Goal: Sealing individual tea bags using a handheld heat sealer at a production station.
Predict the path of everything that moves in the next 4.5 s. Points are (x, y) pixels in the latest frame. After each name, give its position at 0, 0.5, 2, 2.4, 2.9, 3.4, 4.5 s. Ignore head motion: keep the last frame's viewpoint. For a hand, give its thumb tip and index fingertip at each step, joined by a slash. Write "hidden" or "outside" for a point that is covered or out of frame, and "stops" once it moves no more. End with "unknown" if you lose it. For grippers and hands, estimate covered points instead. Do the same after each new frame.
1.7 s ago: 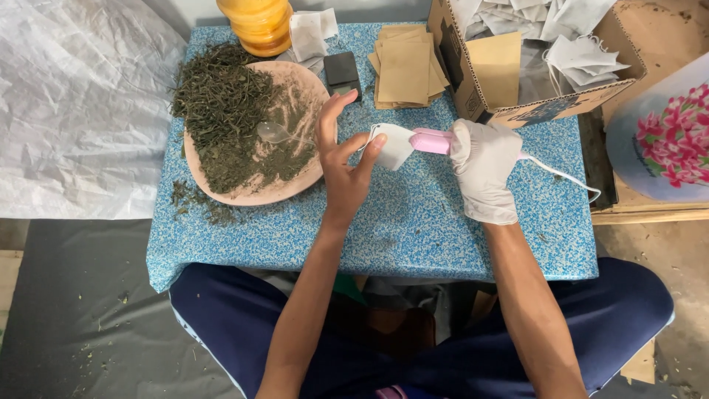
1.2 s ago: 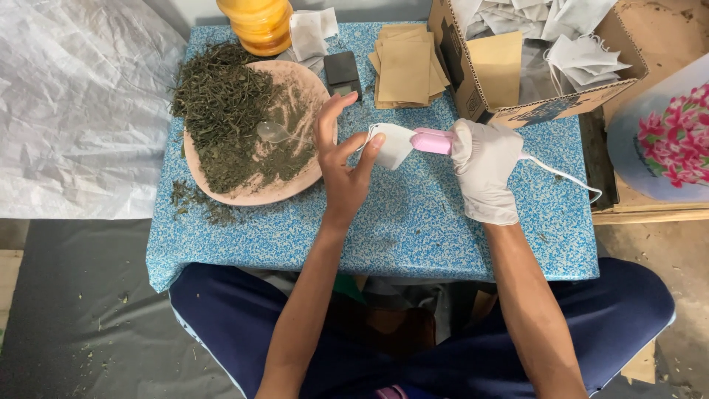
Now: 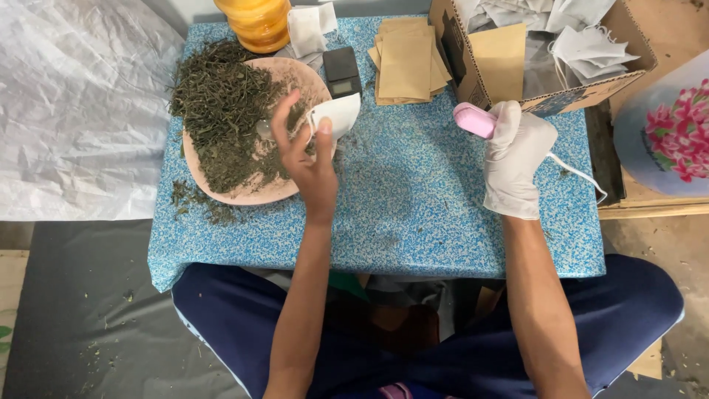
white tea bag with string: (337, 116) (366, 127) (380, 131) (386, 134) (398, 134) (404, 135) (404, 148)
pink handheld heat sealer: (477, 121) (451, 127) (432, 128) (429, 128) (413, 128) (414, 137) (415, 137)
left hand: (327, 121)/(328, 117) (355, 126)/(362, 128) (370, 129)/(372, 139) (375, 133)/(378, 138) (390, 138)/(390, 144) (397, 142)/(400, 143) (397, 141)/(402, 144)
right hand: (510, 107)/(485, 129) (479, 112)/(464, 124) (451, 115)/(454, 132) (450, 115)/(447, 128) (436, 114)/(434, 122) (434, 125)/(436, 132) (435, 125)/(439, 134)

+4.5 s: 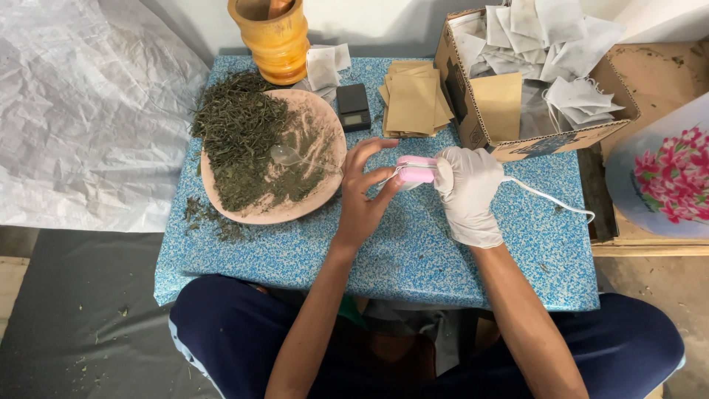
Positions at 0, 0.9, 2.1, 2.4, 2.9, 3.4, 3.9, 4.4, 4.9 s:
left hand: (403, 174)/(408, 176) (405, 174)/(408, 179) (401, 173)/(403, 179) (397, 169)/(399, 176) (395, 169)/(396, 175) (393, 169)/(395, 174) (391, 168)/(393, 174) stops

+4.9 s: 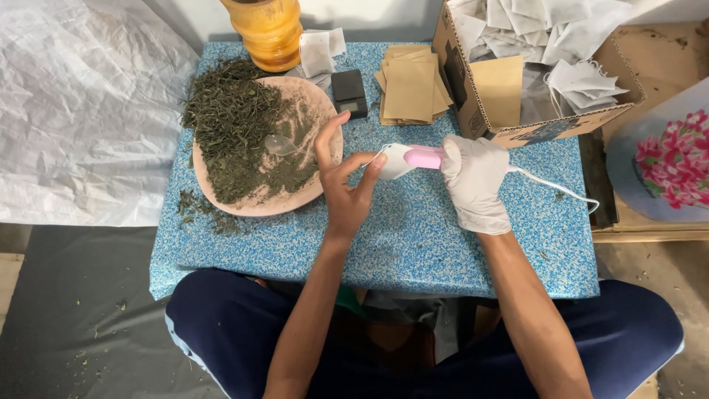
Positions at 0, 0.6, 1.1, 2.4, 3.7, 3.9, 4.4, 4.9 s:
white tea bag with string: (397, 162) (392, 160) (392, 159) (364, 145) (383, 150) (393, 154) (405, 153) (406, 156)
left hand: (384, 155)/(387, 160) (380, 154)/(381, 157) (375, 152)/(379, 157) (347, 144)/(355, 159) (366, 147)/(374, 157) (379, 151)/(383, 159) (385, 153)/(386, 162) (387, 155)/(388, 161)
right hand: (446, 143)/(450, 158) (450, 143)/(454, 160) (450, 142)/(452, 160) (424, 150)/(440, 144) (394, 180)/(418, 145) (397, 180)/(421, 155) stops

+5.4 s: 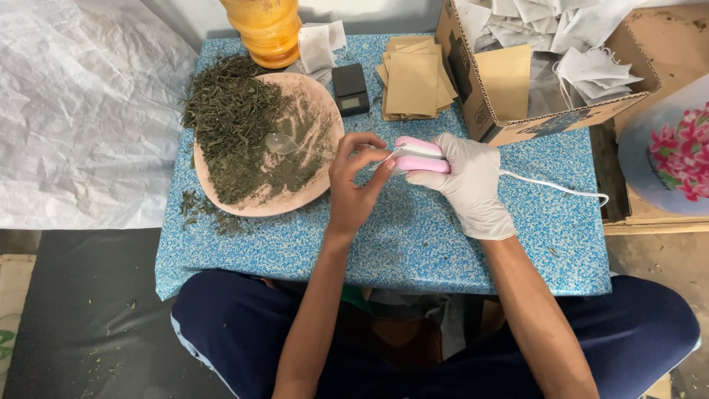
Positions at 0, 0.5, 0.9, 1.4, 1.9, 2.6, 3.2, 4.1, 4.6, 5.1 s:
white tea bag with string: (408, 156) (402, 163) (401, 167) (400, 170) (397, 167) (394, 163) (389, 167) (385, 166) stops
left hand: (394, 156)/(395, 159) (396, 158)/(396, 160) (397, 158)/(398, 161) (394, 158)/(391, 167) (391, 156)/(387, 167) (384, 156)/(381, 166) (386, 154)/(382, 165) (382, 153)/(379, 165) (378, 152)/(376, 162) (373, 148)/(370, 161)
right hand: (405, 175)/(430, 156) (408, 173)/(434, 163) (406, 170)/(439, 165) (404, 173)/(440, 164) (407, 172)/(441, 162) (409, 170)/(441, 162) (401, 180)/(436, 172) (403, 175)/(438, 172) stops

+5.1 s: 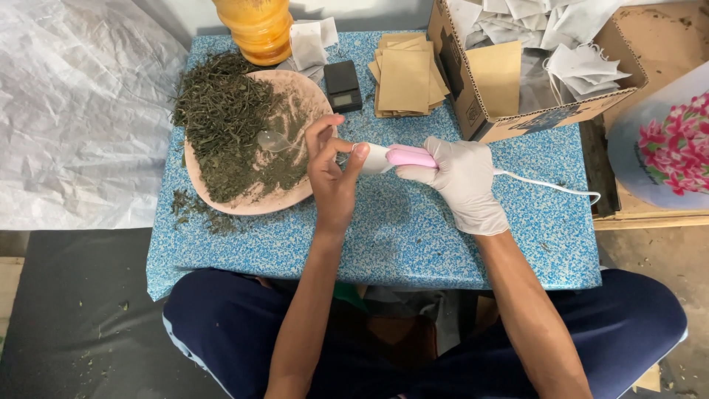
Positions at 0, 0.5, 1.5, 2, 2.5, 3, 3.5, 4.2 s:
white tea bag with string: (374, 158) (372, 157) (365, 164) (382, 159) (383, 156) (392, 155) (392, 160) (388, 165)
pink handheld heat sealer: (414, 156) (417, 156) (427, 147) (415, 154) stops
left hand: (366, 144)/(363, 157) (361, 143)/(360, 154) (351, 144)/(354, 151) (376, 148)/(379, 147) (373, 147)/(376, 147) (385, 151)/(382, 154) stops

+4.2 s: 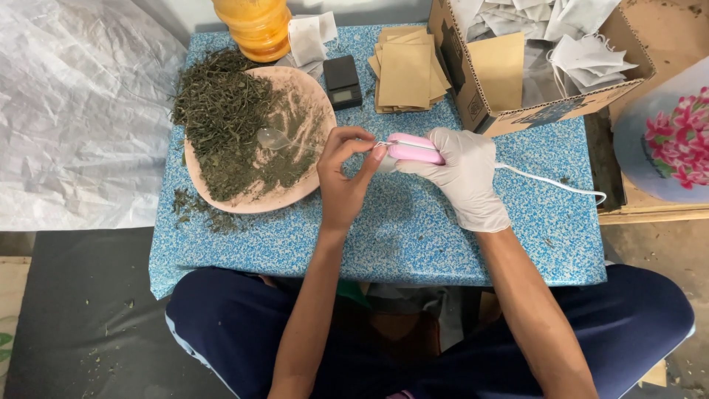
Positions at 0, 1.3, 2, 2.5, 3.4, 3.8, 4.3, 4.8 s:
left hand: (383, 147)/(381, 149) (385, 148)/(382, 150) (386, 149)/(382, 151) (387, 150)/(382, 154) (382, 149)/(378, 155) (379, 148)/(374, 156) (375, 146)/(369, 155) (373, 145)/(366, 153)
right hand: (397, 162)/(423, 150) (396, 163)/(425, 149) (398, 162)/(431, 156) (398, 162)/(432, 158) (398, 163)/(433, 160) stops

